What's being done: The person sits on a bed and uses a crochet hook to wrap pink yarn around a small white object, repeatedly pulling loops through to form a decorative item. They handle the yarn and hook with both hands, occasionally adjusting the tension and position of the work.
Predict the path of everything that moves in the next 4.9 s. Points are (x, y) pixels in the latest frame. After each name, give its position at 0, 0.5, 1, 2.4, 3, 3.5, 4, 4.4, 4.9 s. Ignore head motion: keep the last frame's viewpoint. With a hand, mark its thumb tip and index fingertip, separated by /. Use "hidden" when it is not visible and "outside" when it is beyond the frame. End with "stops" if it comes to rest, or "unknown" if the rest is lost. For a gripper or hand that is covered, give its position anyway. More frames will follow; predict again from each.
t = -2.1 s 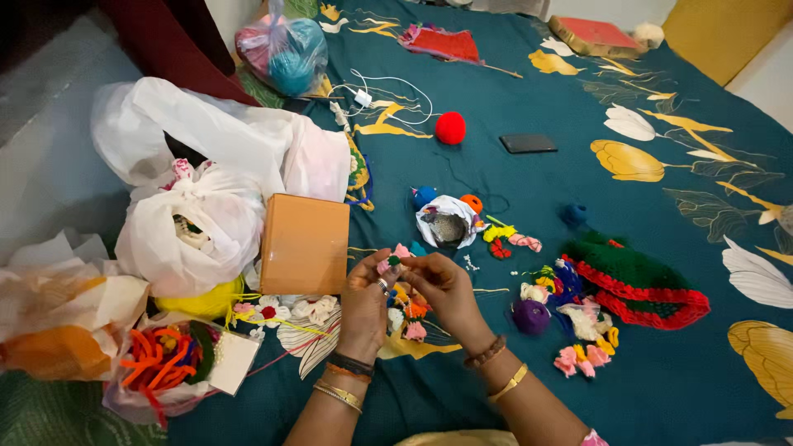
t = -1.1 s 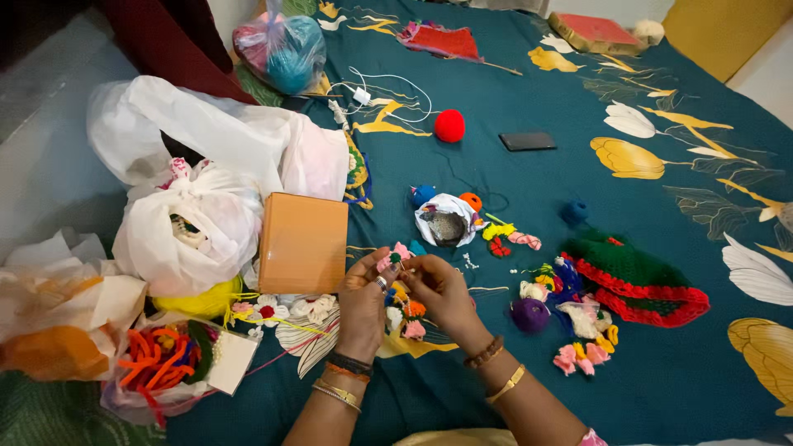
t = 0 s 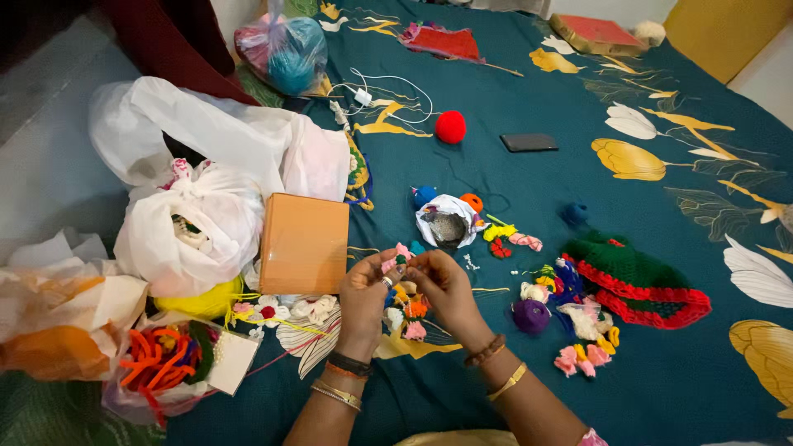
small pink crochet flower piece: (394, 264) (393, 264) (397, 266) (392, 264) (397, 268) (410, 275) (404, 274) (398, 282) (402, 284)
left hand: (399, 269)/(397, 254) (398, 268)/(396, 253) (402, 272)/(403, 255) (401, 270)/(400, 251) (406, 274)/(406, 256) (408, 285)/(420, 258) (408, 281)/(412, 259) (401, 285)/(405, 275) (419, 293)/(421, 288)
right hand: (411, 272)/(409, 269) (411, 272)/(408, 269) (416, 271)/(412, 272) (415, 275)/(410, 269) (415, 272)/(413, 264) (432, 257)/(432, 252) (420, 269)/(419, 262) (413, 281)/(406, 270) (420, 260)/(418, 256)

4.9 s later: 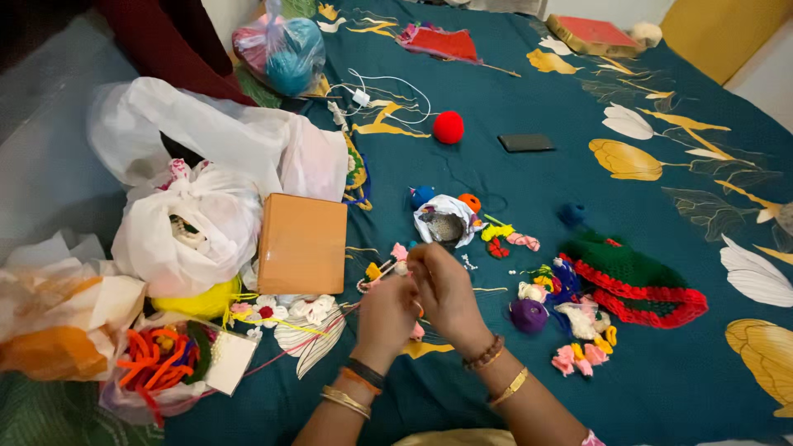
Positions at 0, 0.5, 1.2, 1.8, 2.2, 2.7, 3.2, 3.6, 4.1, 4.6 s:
small pink crochet flower piece: (400, 287) (404, 288) (385, 255) (372, 266) (372, 266) (391, 279) (383, 279) (382, 267) (377, 269) (393, 277)
pink yarn strand: (290, 351) (513, 261) (429, 256) (389, 289) (409, 281) (402, 303) (472, 265) (389, 280) (400, 288) (402, 298)
left hand: (417, 295)/(419, 291) (399, 286)/(400, 277) (364, 254)/(363, 249) (369, 263)/(376, 257) (379, 261)/(380, 256) (388, 276)/(395, 262) (384, 273)/(384, 264) (380, 274)/(388, 257) (378, 266)/(383, 260) (381, 285)/(392, 266)
right hand: (417, 263)/(415, 258) (681, 200)/(683, 201) (471, 253)/(463, 253) (426, 260)/(424, 274) (454, 249)/(448, 246) (404, 265)/(402, 275) (568, 200)/(554, 218) (399, 268)/(398, 272) (409, 263)/(410, 263) (407, 260)/(403, 270)

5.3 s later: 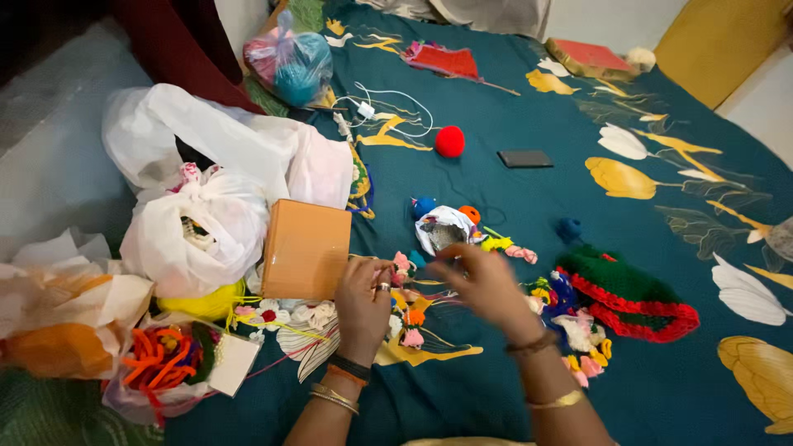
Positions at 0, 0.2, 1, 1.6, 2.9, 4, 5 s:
pink yarn strand: (428, 297) (417, 316) (428, 336) (433, 336) (438, 324) (469, 328) (455, 347)
right hand: (434, 271)/(442, 263) (400, 275)/(406, 269) (403, 311)/(404, 312) (414, 271)/(416, 274) (418, 270)/(421, 283) (468, 261)/(452, 248) (418, 274)/(409, 283)

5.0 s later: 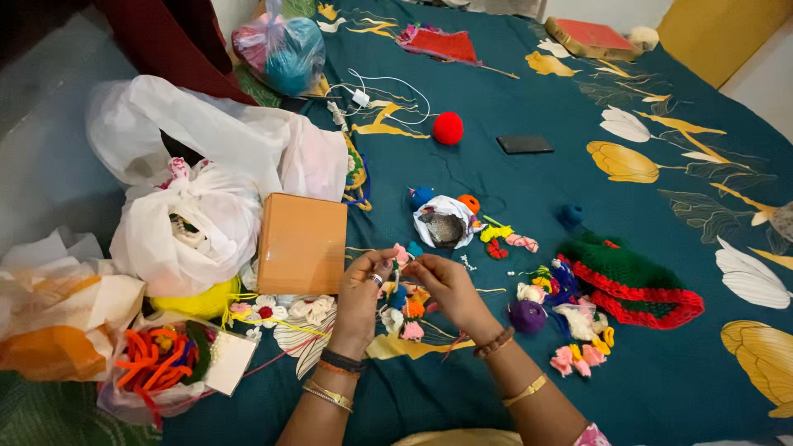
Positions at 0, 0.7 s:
right hand: (417, 267)/(407, 276) (425, 267)/(412, 256)

